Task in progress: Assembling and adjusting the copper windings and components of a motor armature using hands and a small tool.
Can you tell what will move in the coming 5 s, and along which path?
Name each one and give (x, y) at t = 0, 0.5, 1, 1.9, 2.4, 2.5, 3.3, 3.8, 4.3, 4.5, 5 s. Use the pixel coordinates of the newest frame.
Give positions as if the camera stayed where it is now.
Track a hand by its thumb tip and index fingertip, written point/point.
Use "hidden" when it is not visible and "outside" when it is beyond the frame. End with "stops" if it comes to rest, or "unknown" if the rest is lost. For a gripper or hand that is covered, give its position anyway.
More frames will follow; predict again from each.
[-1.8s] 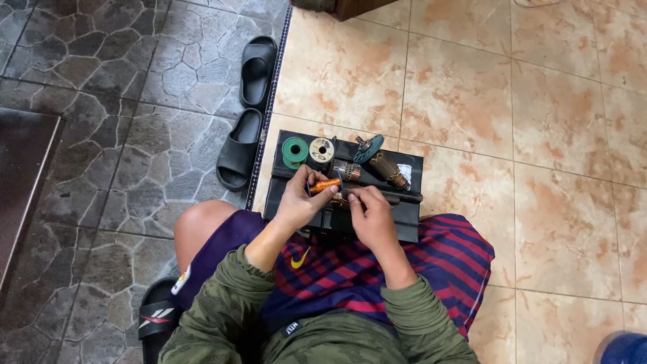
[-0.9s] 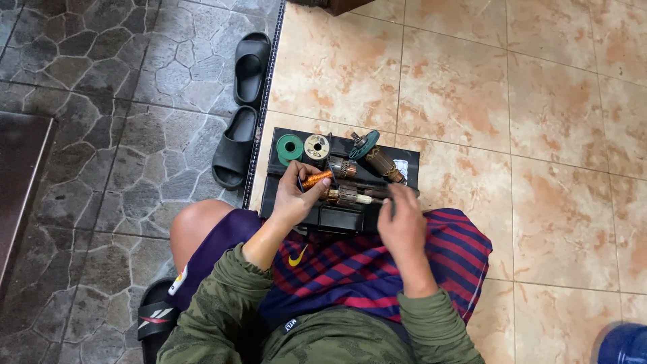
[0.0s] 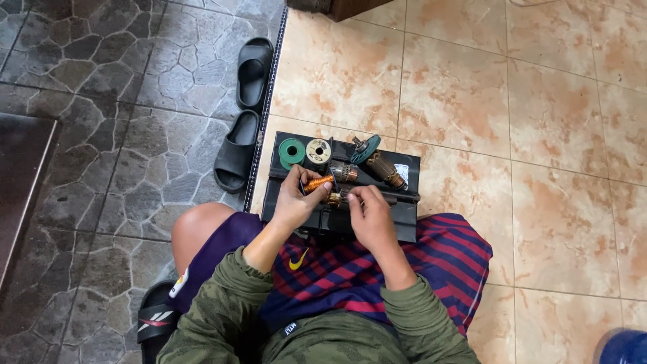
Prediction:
right hand: (351, 196)/(349, 197) (395, 201)/(401, 205) (362, 207)/(363, 203) (393, 211)/(395, 212) (362, 211)/(362, 194) (358, 210)/(361, 197) (357, 200)/(357, 201) (348, 205)/(345, 206) (401, 209)/(400, 200) (377, 217)/(368, 213) (361, 203)/(359, 200)

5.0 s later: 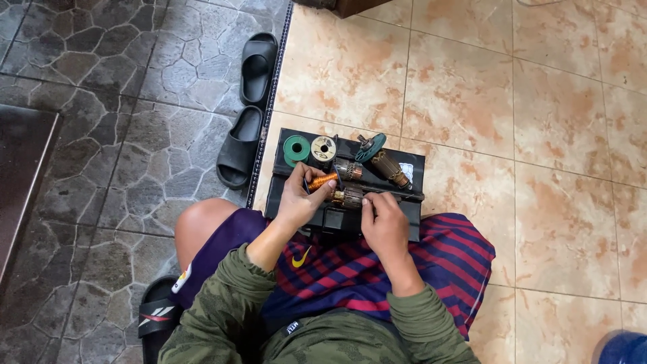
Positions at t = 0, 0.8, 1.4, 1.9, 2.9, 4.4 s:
blue spool of copper wire: (322, 181) (322, 178) (324, 186) (329, 190) (344, 224) (362, 277)
left hand: (333, 183)/(310, 184) (332, 181)/(309, 184) (335, 190)/(316, 188) (337, 195)/(316, 194) (334, 230)/(334, 212) (346, 279)/(355, 256)
right hand: (366, 202)/(364, 200) (402, 211)/(401, 201) (389, 311)/(385, 326) unknown

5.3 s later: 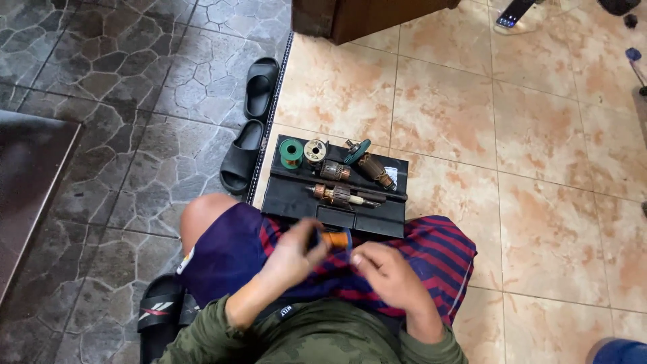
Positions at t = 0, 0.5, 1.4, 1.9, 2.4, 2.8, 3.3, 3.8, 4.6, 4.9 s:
blue spool of copper wire: (335, 241) (338, 260) (339, 235) (336, 239) (330, 234) (315, 218) (309, 214) (330, 231) (317, 222) (328, 232)
left hand: (325, 252)/(323, 232) (332, 269)/(336, 252) (335, 223)/(335, 228) (344, 234)/(340, 226) (332, 221)/(335, 218) (311, 204)/(316, 203) (303, 199)/(308, 199) (330, 214)/(334, 213) (315, 209)/(316, 210) (328, 217)/(328, 217)
right hand: (357, 259)/(353, 262) (348, 249)/(347, 245) (354, 243)/(355, 230) (354, 240)/(348, 238) (356, 244)/(351, 231) (376, 245)/(374, 236) (381, 249)/(385, 237) (364, 220)/(368, 207) (425, 227)/(432, 214) (347, 237)/(359, 217)

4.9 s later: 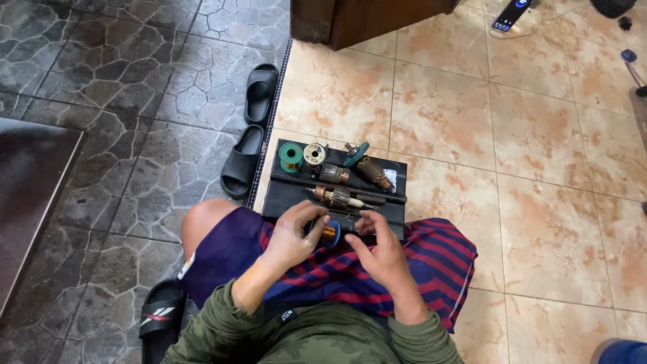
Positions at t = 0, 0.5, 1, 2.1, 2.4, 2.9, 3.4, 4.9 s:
blue spool of copper wire: (328, 233) (307, 220) (317, 225) (335, 254) (346, 264) (341, 247) (336, 232) (346, 260)
left hand: (327, 217)/(328, 217) (307, 211)/(307, 208) (315, 213)/(316, 209) (337, 236)/(339, 237) (346, 246)/(348, 247) (339, 221)/(341, 236) (330, 244)/(330, 219) (335, 262)/(338, 246)
right hand: (347, 237)/(358, 218) (445, 281)/(445, 282) (422, 231)/(455, 209) (425, 226)/(431, 220) (359, 249)/(356, 231) (365, 229)/(358, 236) (353, 252)/(344, 253) (360, 237)/(356, 246)

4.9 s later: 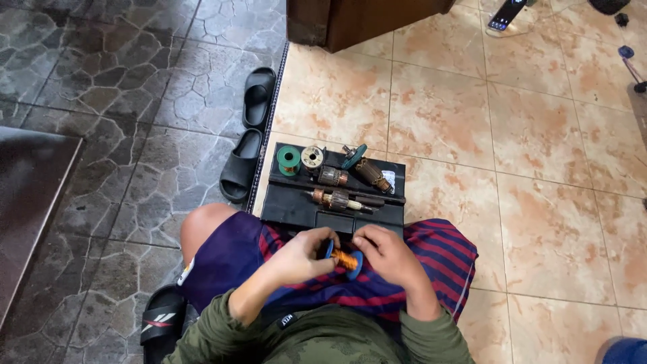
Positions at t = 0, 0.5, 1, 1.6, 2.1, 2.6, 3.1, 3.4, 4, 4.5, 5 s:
blue spool of copper wire: (344, 259) (333, 233) (342, 245) (333, 247) (340, 251) (334, 240) (320, 225) stops
left hand: (333, 261)/(336, 246) (339, 232)/(338, 227) (341, 234)/(343, 235) (332, 228)/(339, 230) (345, 229)/(349, 229) (333, 218)/(340, 220) (315, 206)/(322, 210) stops
right hand: (358, 236)/(353, 246) (347, 230)/(342, 232) (352, 227)/(347, 227) (362, 227)/(358, 216) (355, 214)/(343, 217) (366, 221)/(371, 211) (384, 233)/(393, 241) (427, 233)/(420, 240) (405, 215)/(417, 206) (386, 214)/(386, 207) (417, 221)/(403, 223)

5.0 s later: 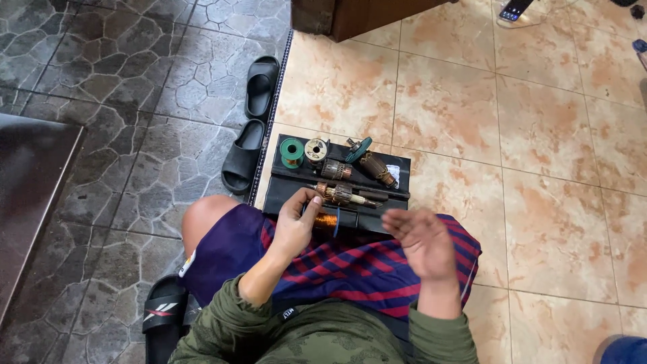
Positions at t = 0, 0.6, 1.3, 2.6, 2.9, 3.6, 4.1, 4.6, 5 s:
blue spool of copper wire: (326, 219) (334, 228) (341, 235) (344, 218) (342, 216) (345, 221) (343, 216) (345, 221) (334, 209)
left hand: (318, 200)/(326, 204) (328, 206)/(336, 211) (341, 215)/(345, 214) (348, 203)/(350, 204) (346, 201)/(347, 201) (349, 209)/(350, 206) (345, 202)/(347, 201) (349, 207)/(351, 206) (334, 194)/(337, 195)
right hand: (422, 218)/(408, 220) (362, 219)/(356, 211) (359, 214)/(354, 212) (365, 195)/(359, 189) (362, 199)/(356, 197) (361, 199)/(360, 200) (351, 201)/(348, 202) (359, 204)/(358, 200) (391, 202)/(387, 198)

